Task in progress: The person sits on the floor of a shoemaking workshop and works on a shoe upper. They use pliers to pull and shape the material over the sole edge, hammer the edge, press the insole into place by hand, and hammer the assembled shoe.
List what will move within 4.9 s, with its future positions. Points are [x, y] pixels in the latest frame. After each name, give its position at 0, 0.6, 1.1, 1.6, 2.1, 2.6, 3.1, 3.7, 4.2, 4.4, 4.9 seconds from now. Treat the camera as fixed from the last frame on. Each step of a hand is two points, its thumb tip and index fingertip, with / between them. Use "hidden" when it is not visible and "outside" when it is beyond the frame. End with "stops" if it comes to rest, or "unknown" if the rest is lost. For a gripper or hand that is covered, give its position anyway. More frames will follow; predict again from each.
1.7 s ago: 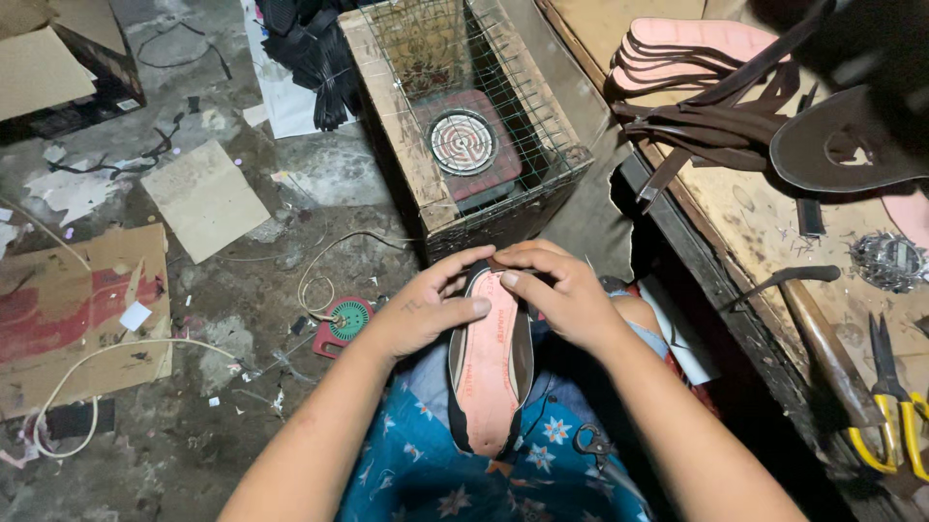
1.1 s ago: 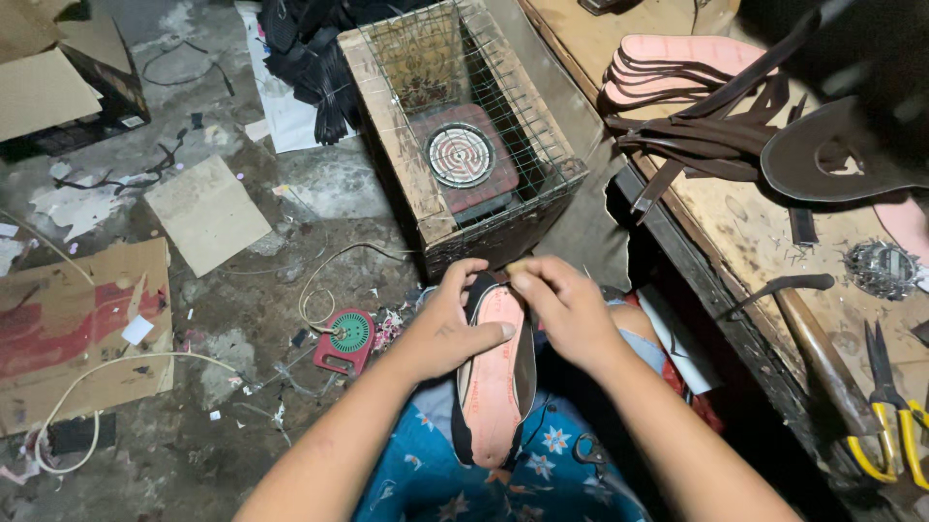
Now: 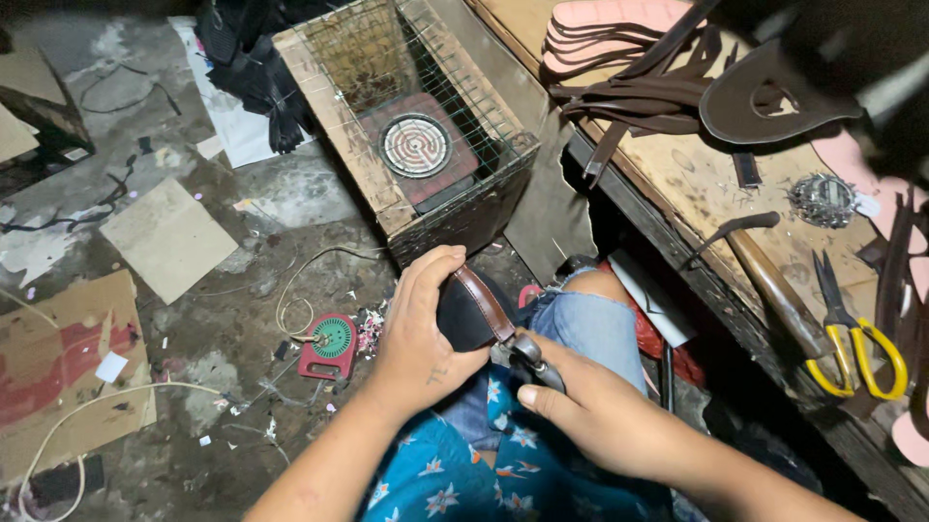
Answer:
black shoe on a last with pink insole: [467, 312] [477, 279] [441, 233] [486, 237] [456, 252] [420, 276] [441, 279] [444, 316] [496, 363] [496, 343] [478, 358]
metal pliers with gray handles: [528, 365] [539, 320] [485, 243] [531, 262] [503, 278] [477, 334] [489, 318] [556, 377] hidden hidden hidden
left hand: [484, 337]/[456, 254] [494, 308]/[461, 222] [454, 246]/[412, 162] [495, 259]/[466, 173] [469, 286]/[445, 197] [427, 305]/[405, 217] [455, 306]/[415, 219] [454, 355]/[420, 235] [513, 385]/[475, 297] [522, 349]/[486, 298] [496, 385]/[460, 293]
right hand: [523, 396]/[507, 329] [522, 345]/[537, 316] [462, 260]/[479, 236] [517, 291]/[524, 250] [470, 293]/[499, 263] [473, 342]/[447, 341] [476, 325]/[483, 320] [558, 401]/[564, 379] [540, 374]/[540, 336] [513, 329]/[515, 304] [505, 392]/[504, 317]

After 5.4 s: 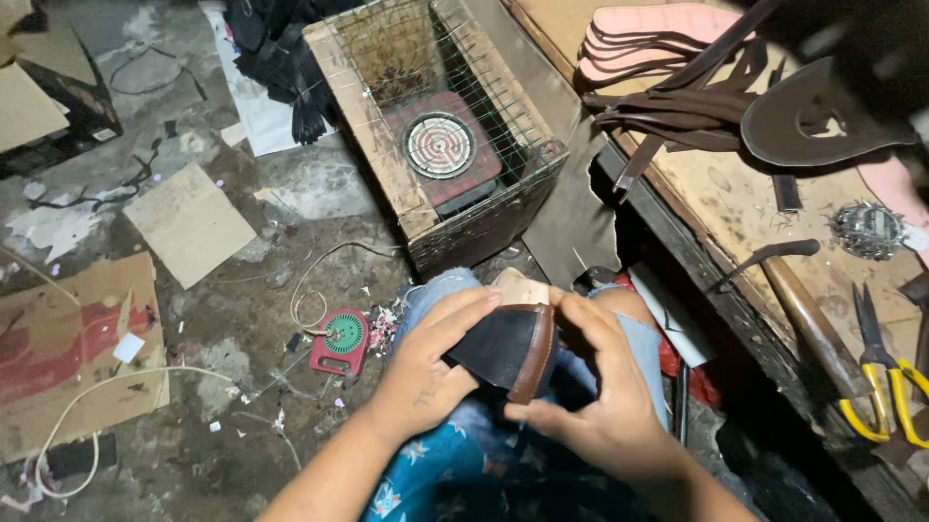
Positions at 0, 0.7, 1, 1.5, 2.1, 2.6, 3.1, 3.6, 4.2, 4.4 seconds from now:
black shoe on a last with pink insole: [505, 345] [553, 300] [540, 327] [516, 329] [520, 325] [350, 247] [353, 217] [427, 173] [431, 161] [433, 153]
left hand: [496, 370]/[498, 303] [514, 320]/[521, 273] [525, 333]/[522, 295] [514, 335]/[506, 296] [485, 398]/[483, 353] [365, 308]/[374, 273] [359, 248]/[378, 226] [413, 198]/[431, 200] [423, 179]/[437, 184] [422, 169]/[432, 173]
right hand: [519, 421]/[557, 312] [645, 278]/[626, 254] [573, 339]/[580, 306] [537, 320]/[543, 304] [592, 297]/[584, 296] [588, 326]/[593, 319] [600, 334]/[607, 334] [617, 346]/[624, 346] [615, 357]/[621, 356] [615, 356]/[621, 356]

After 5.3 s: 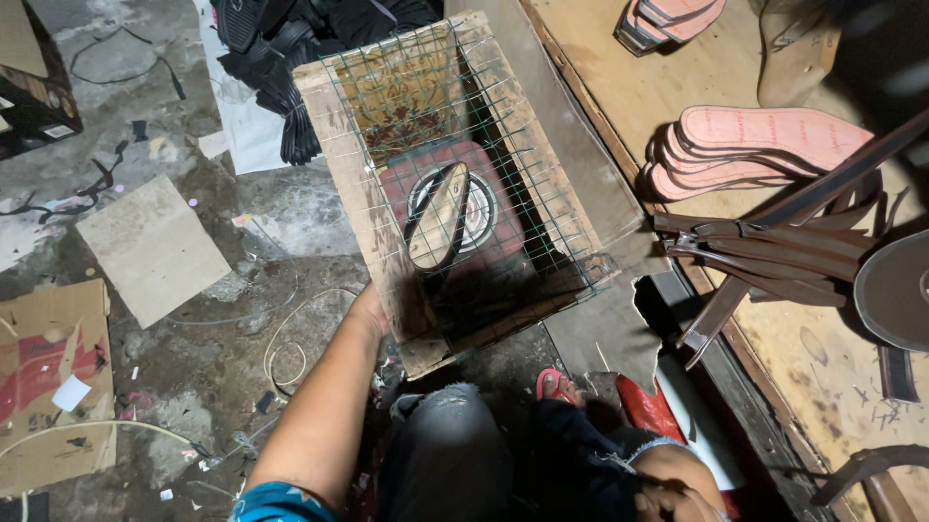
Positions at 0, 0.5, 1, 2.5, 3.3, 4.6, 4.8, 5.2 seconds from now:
black shoe on a last with pink insole: [436, 228] [429, 234] [287, 366] outside [589, 517] [604, 485] [587, 496] [558, 489]
left hand: [422, 244]/[448, 256] [418, 256]/[437, 260] [319, 434]/[320, 379] outside outside/[615, 507] [611, 517]/[605, 453] [625, 521]/[670, 425] [514, 489]/[475, 410]
right hand: [638, 484]/[646, 488] [635, 485]/[646, 486] [614, 517]/[628, 492] outside outside outside outside outside

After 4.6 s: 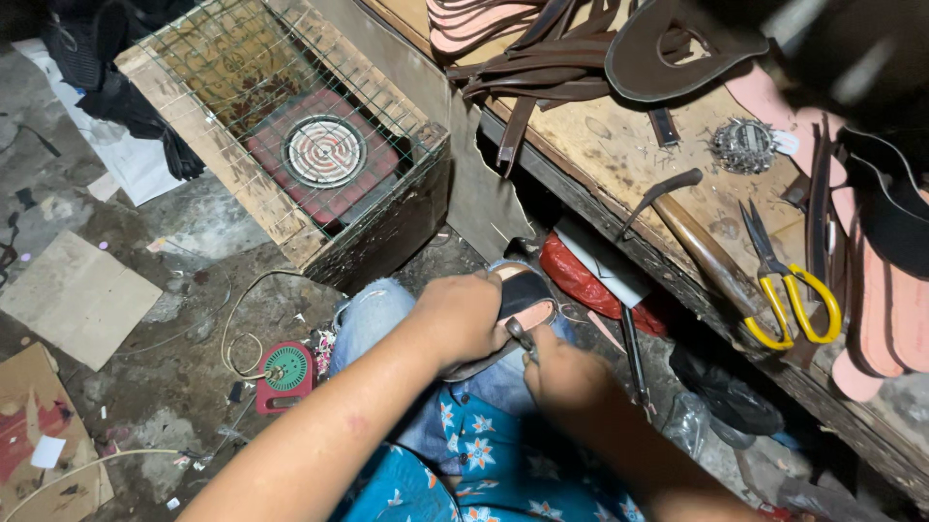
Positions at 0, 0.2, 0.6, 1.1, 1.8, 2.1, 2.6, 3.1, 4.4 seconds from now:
black shoe on a last with pink insole: [493, 313] [475, 321] [432, 310] [419, 329] [425, 310] [436, 301] [437, 301] [437, 304] [448, 290]
metal pliers with gray handles: [524, 341] [554, 344] [492, 368] [438, 375] [436, 362] [435, 355] [472, 336] [472, 349] [485, 328]
left hand: [503, 332]/[490, 291] [503, 323]/[524, 245] [393, 319]/[345, 274] [373, 379]/[376, 338] [388, 364]/[377, 319] [406, 339]/[396, 291] [419, 346]/[405, 295] [422, 353]/[402, 302] [455, 315]/[426, 263]
right hand: [527, 361]/[539, 344] [544, 369]/[550, 342] [484, 397]/[472, 354] [436, 405]/[427, 350] [447, 388]/[455, 365] [449, 382]/[460, 365] [498, 359]/[499, 337] [486, 375]/[498, 358] [512, 349]/[514, 338]

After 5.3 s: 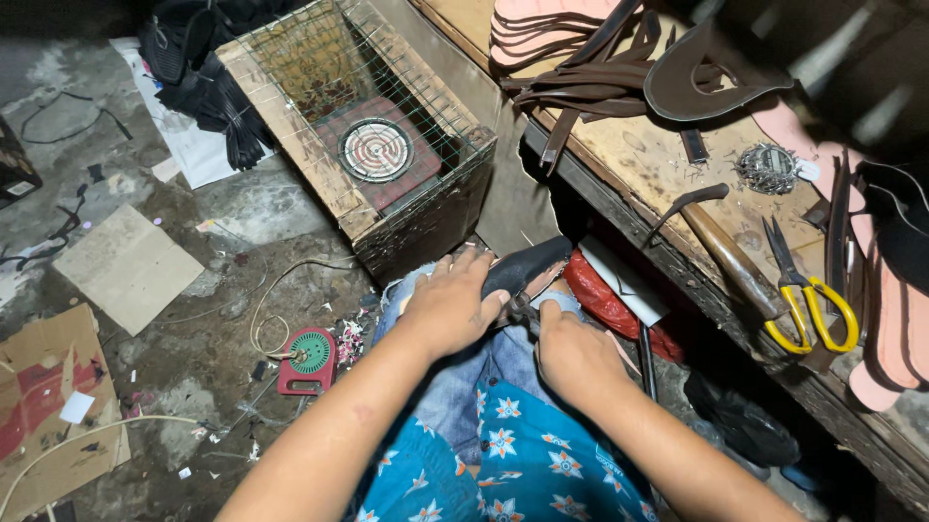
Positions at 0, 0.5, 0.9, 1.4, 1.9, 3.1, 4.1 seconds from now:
black shoe on a last with pink insole: [491, 281] [493, 284] [493, 300] [496, 303] [493, 297] [480, 301] [480, 300]
metal pliers with gray handles: [527, 319] [536, 335] [546, 336] [548, 347] [543, 324] stops
left hand: [501, 300]/[486, 256] [500, 307]/[484, 261] [497, 327]/[490, 277] [500, 335]/[494, 280] [500, 320]/[490, 281] [514, 308]/[495, 280] [518, 303]/[498, 279]
right hand: [548, 338]/[556, 325] [540, 338]/[523, 331] [550, 358]/[548, 314] [550, 362]/[531, 350] [570, 341]/[564, 302] [557, 350]/[559, 327] [554, 344]/[558, 324]

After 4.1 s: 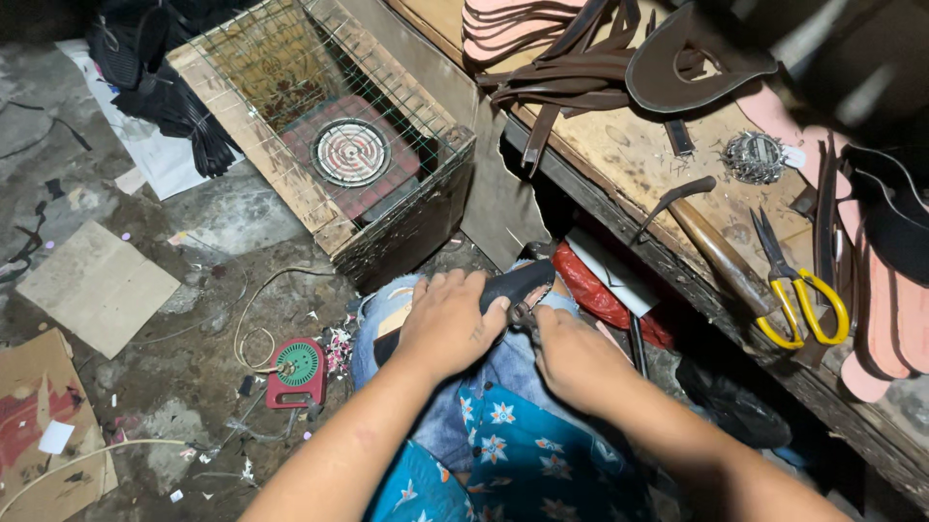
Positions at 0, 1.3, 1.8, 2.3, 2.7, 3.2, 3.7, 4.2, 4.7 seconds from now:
black shoe on a last with pink insole: [464, 306] [465, 305] [472, 324] [481, 325] [477, 316] [477, 316] [472, 317] [480, 316] [496, 293]
metal pliers with gray handles: [528, 325] [568, 410] stops
wooden-handled hammer: [711, 245] [700, 235] [636, 305] [626, 327] [559, 318] [574, 346] [544, 330] [521, 325] [709, 228]
left hand: [504, 307]/[482, 282] [526, 300]/[487, 289] [485, 350]/[490, 304] [489, 347]/[498, 300] [441, 351]/[451, 307] [440, 347]/[451, 304] [436, 346]/[447, 303] [436, 353]/[443, 312] [510, 272]/[492, 215]
right hand: [543, 346]/[546, 324] [678, 279]/[714, 243] [627, 332]/[630, 317] [571, 344]/[581, 336] [557, 349]/[578, 330] [547, 344]/[559, 332] [520, 359]/[531, 332] [528, 346]/[546, 323] [697, 256]/[726, 224]

